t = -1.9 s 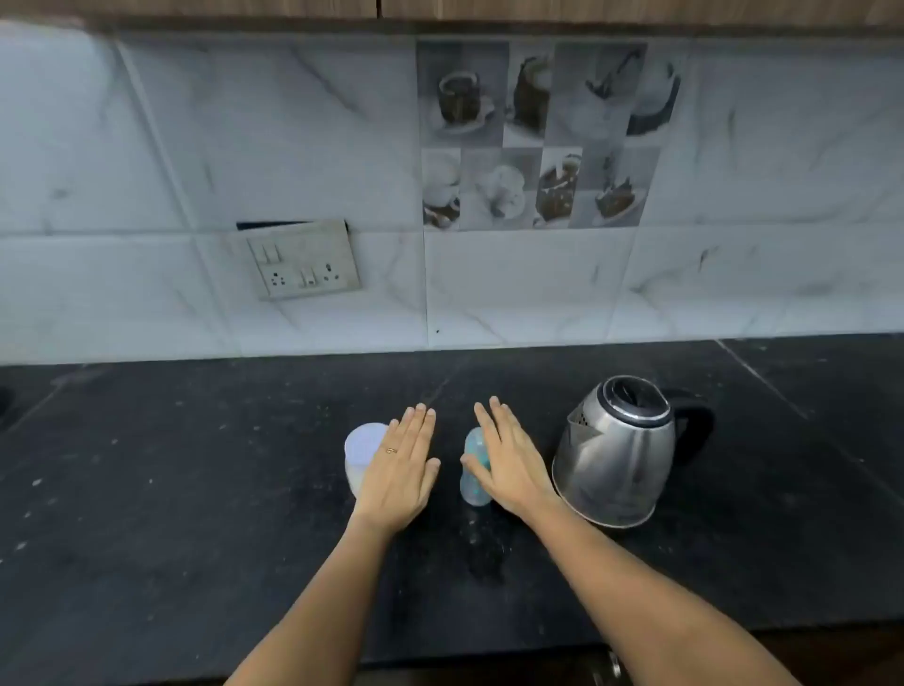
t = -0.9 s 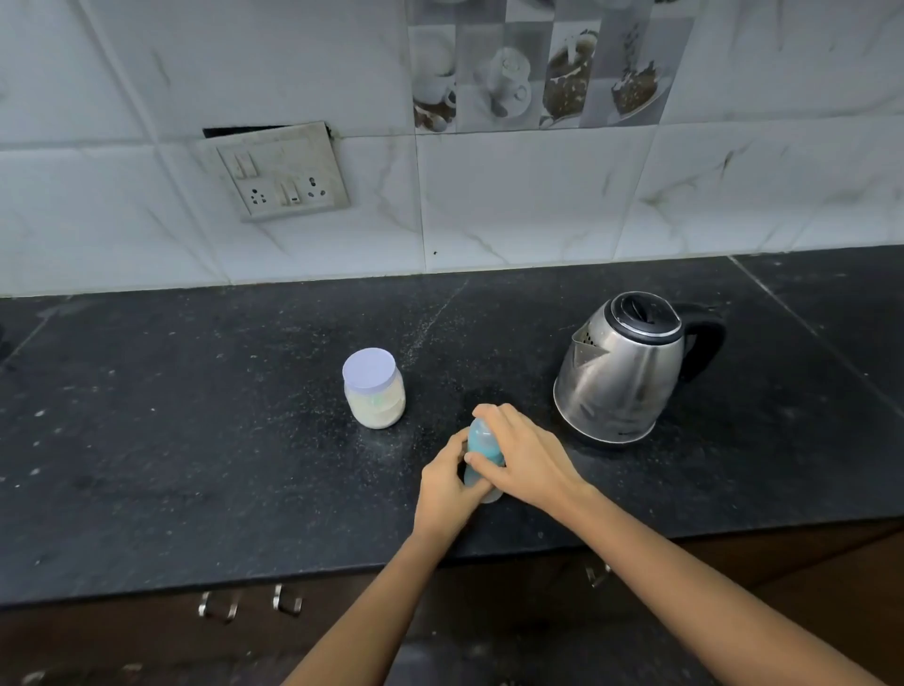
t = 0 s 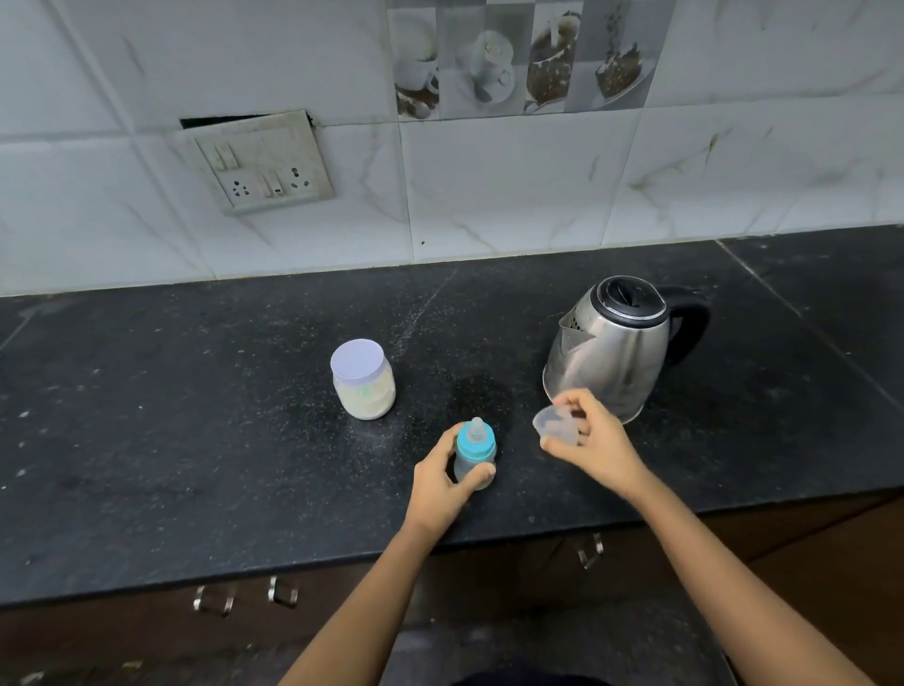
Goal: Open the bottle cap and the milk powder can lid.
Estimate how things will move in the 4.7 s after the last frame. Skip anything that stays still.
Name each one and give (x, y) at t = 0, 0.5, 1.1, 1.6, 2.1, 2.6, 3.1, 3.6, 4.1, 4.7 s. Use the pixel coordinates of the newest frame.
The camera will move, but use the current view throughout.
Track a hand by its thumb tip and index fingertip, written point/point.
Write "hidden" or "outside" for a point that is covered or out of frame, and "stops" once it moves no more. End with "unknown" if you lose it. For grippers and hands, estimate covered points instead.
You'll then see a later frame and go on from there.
clear dome bottle cap: (557, 426) (561, 455) stops
blue bottle ring with nipple: (476, 438) (478, 439) (478, 438) (479, 439) (527, 380) (580, 424) (565, 447) (559, 451) stops
milk powder jar: (366, 388) (366, 388) (366, 388) (366, 388) (366, 388) (366, 388) (366, 388) (366, 388) (359, 396) (331, 480)
lavender jar lid: (357, 359) (357, 359) (357, 359) (357, 359) (357, 359) (357, 359) (357, 359) (357, 359) (352, 362) (326, 449)
left hand: (493, 465)/(476, 422) (494, 473)/(476, 426) (491, 477)/(482, 432) (494, 476)/(482, 429) (492, 478)/(482, 434) (492, 477)/(483, 435) (492, 475)/(484, 434) (476, 492)/(443, 431) (368, 448)/(334, 418) (370, 488)/(321, 428)
right hand: (541, 446)/(549, 409) (537, 465)/(571, 425) (459, 460)/(481, 437) (495, 459)/(487, 423) (515, 413)/(517, 363) (574, 449)/(571, 395) (565, 465)/(550, 425) (534, 429)/(524, 383) (355, 394)/(352, 336) (312, 484)/(319, 410)

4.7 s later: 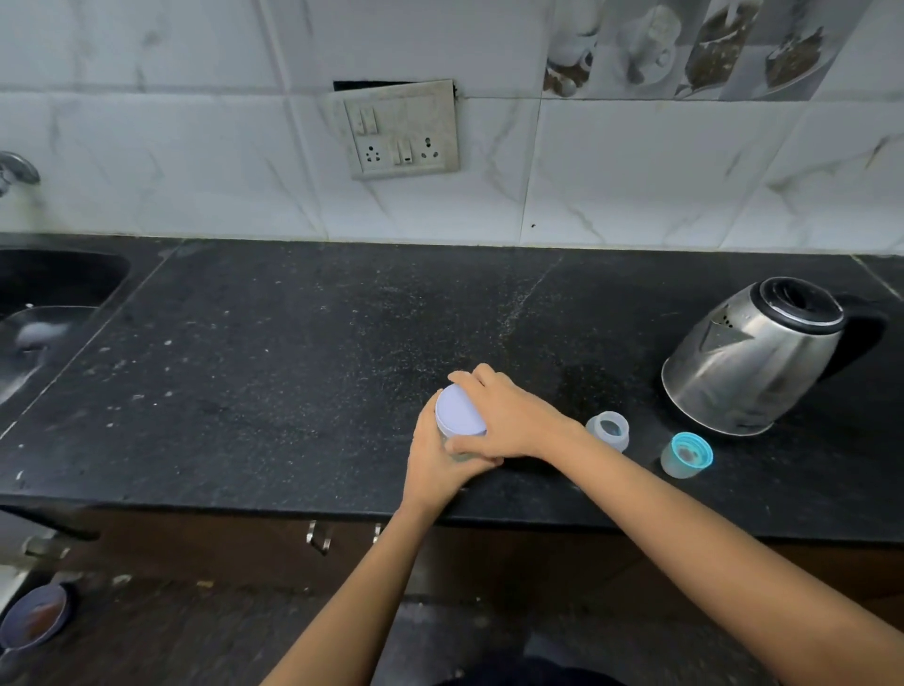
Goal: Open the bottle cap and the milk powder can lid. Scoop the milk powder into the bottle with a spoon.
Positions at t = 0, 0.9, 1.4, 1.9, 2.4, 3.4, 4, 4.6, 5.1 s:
lavender jar lid: (459, 412) (454, 410) (449, 406) (458, 404) (468, 403) (486, 370) stops
small pale blue scoop: hidden hidden hidden hidden hidden hidden hidden (448, 408) (482, 405)
left hand: (500, 456)/(454, 392) (487, 451)/(459, 396) (495, 441)/(466, 392) (486, 453)/(475, 411) (489, 454)/(467, 397) (484, 441)/(462, 389) stops
right hand: (449, 443)/(453, 374) (449, 435)/(466, 395) (427, 411)/(450, 385) (456, 440)/(458, 434) (488, 418)/(437, 398) (469, 405)/(455, 399) (461, 395)/(454, 396) (452, 394)/(448, 398) (507, 385)/(506, 390)

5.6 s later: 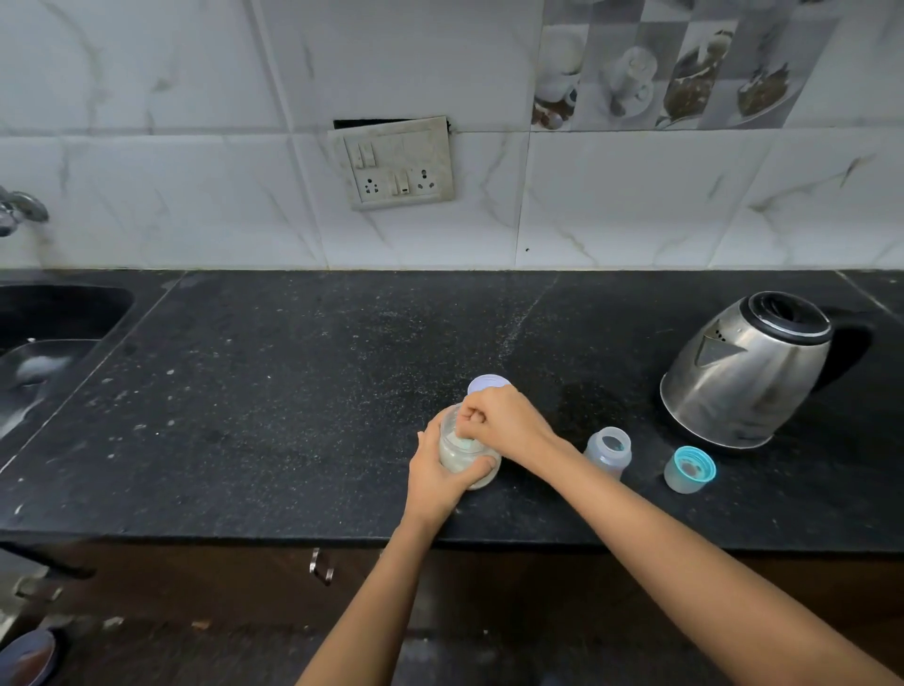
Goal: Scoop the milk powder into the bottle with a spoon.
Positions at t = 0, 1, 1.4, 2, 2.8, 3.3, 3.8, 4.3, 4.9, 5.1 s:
small pale blue scoop: (479, 428) (465, 436) (475, 422) (593, 385) (638, 431) (616, 436) (619, 436) (637, 406) (479, 431) (480, 435)
left hand: (492, 459)/(463, 406) (497, 459)/(466, 411) (497, 459)/(471, 409) (573, 451)/(510, 377) (631, 481)/(593, 420) (626, 472)/(615, 431) (624, 474)/(617, 432) (633, 484)/(610, 432) (549, 509)/(516, 457) (553, 505)/(520, 452)
right hand: (472, 428)/(471, 436) (461, 420)/(460, 421) (499, 400)/(495, 407) (631, 368)/(627, 367) (670, 411)/(669, 415) (633, 444)/(622, 438) (637, 433)/(627, 431) (671, 397)/(662, 387) (493, 413)/(488, 415) (513, 400)/(503, 396)

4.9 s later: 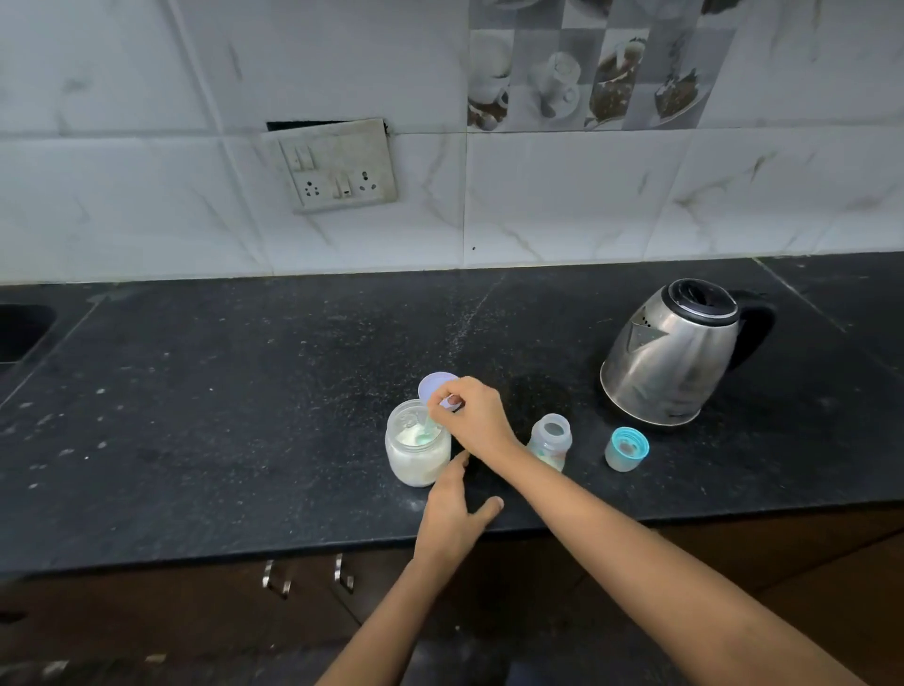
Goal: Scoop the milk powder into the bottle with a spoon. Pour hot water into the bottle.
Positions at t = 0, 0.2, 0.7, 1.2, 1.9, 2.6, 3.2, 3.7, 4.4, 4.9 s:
clear baby bottle: (548, 443) (548, 443) (549, 446) (549, 444) (549, 384) (537, 371) (523, 377) (514, 382) (509, 387) (507, 389)
steel electric kettle: (674, 354) (674, 354) (674, 354) (670, 355) (662, 352) (641, 346) (627, 346) (623, 347) (617, 347) (611, 348)
left hand: (498, 497)/(466, 450) (501, 493)/(468, 445) (561, 466)/(527, 410) (567, 462)/(549, 420) (570, 400)/(553, 367) (556, 386)/(535, 352) (540, 395)/(522, 360) (533, 400)/(513, 365) (527, 406)/(508, 372) (527, 407)/(508, 374)
right hand: (438, 409)/(434, 411) (457, 394)/(447, 391) (721, 310)/(720, 307) (760, 287)/(745, 304) (739, 272)/(750, 310) (684, 251)/(681, 280) (651, 248)/(656, 280) (639, 251)/(647, 279) (629, 252)/(638, 277) (619, 252)/(628, 278)

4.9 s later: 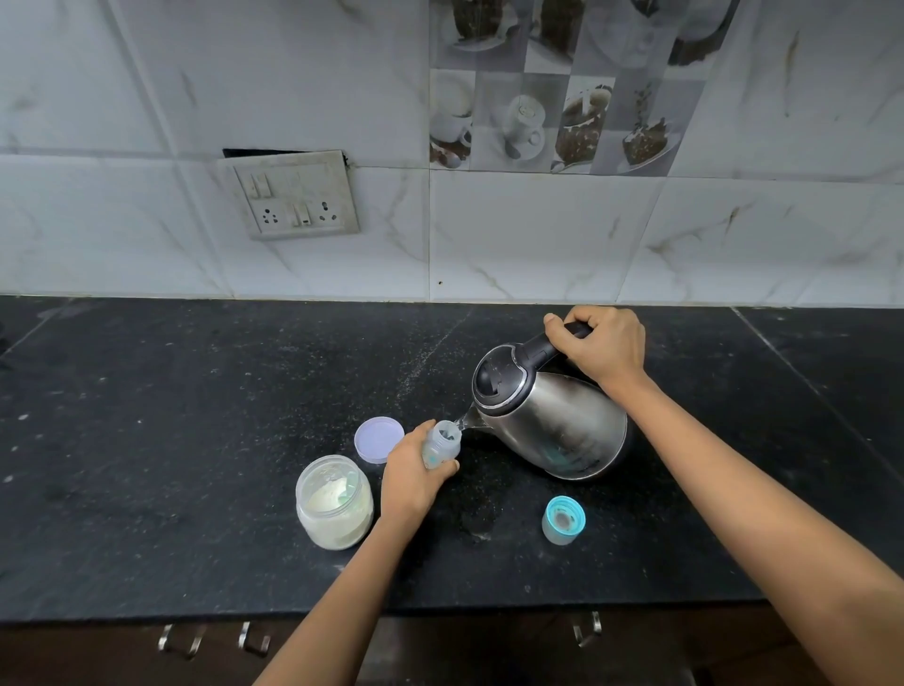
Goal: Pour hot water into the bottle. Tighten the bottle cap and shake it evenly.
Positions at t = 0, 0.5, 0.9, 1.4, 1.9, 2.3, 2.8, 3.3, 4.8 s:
clear baby bottle: (441, 446) (442, 446) (448, 448) (469, 446) (495, 448) (486, 459) (470, 473) (470, 475) (466, 483)
blue bottle ring with nipple: (565, 515) (565, 515) (565, 515) (565, 515) (565, 515) (565, 515) (565, 515) (553, 516) (468, 450)
steel electric kettle: (549, 412) (548, 412) (551, 413) (565, 412) (595, 413) (608, 420) (614, 417) stops
left hand: (458, 469)/(444, 429) (456, 468)/(447, 430) (464, 467)/(452, 428) (487, 461)/(476, 421) (512, 462)/(498, 422) (504, 473)/(489, 434) (489, 486)/(468, 447) (549, 557)/(526, 501) (481, 496)/(471, 460)
right hand: (552, 314)/(567, 339) (551, 314)/(564, 337) (559, 315)/(571, 339) (595, 315)/(603, 347) (672, 330)/(690, 373) (706, 353)/(700, 386) (552, 546)/(580, 481) (541, 544)/(549, 489) (446, 465)/(480, 449)

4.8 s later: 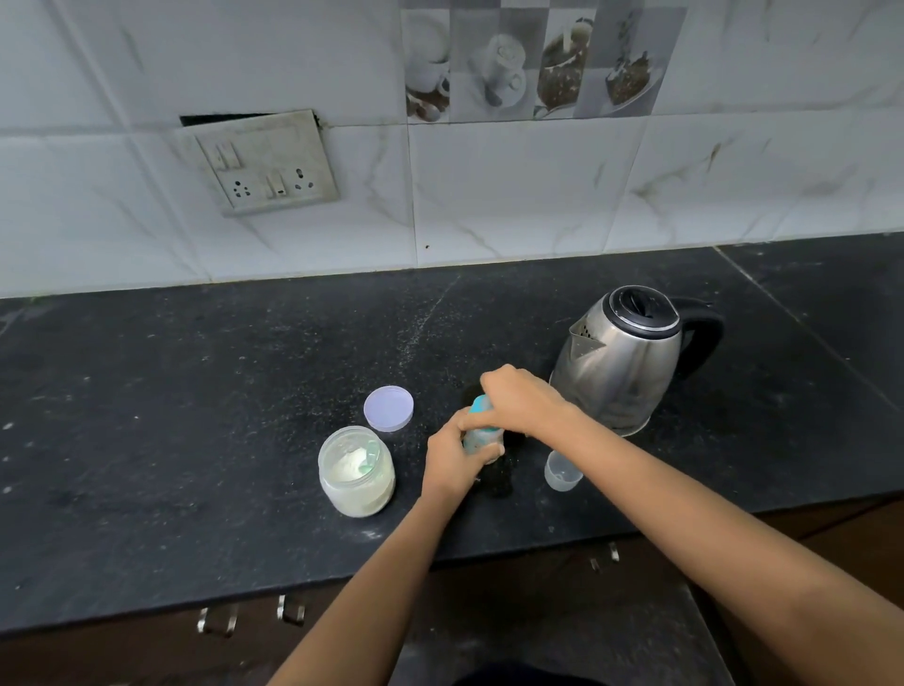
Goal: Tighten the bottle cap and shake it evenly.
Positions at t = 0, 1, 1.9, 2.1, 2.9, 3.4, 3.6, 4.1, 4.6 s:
clear dome bottle cap: (562, 472) (562, 472) (562, 472) (562, 472) (562, 472) (560, 473) (559, 473) (514, 358) (493, 405)
right hand: (464, 424)/(495, 406) (470, 424)/(512, 418) (488, 437)/(475, 401) (476, 426)/(487, 395) (478, 426)/(487, 395) (512, 449)/(533, 399) (559, 500)/(543, 453) (508, 374)/(509, 338) (491, 425)/(485, 388)

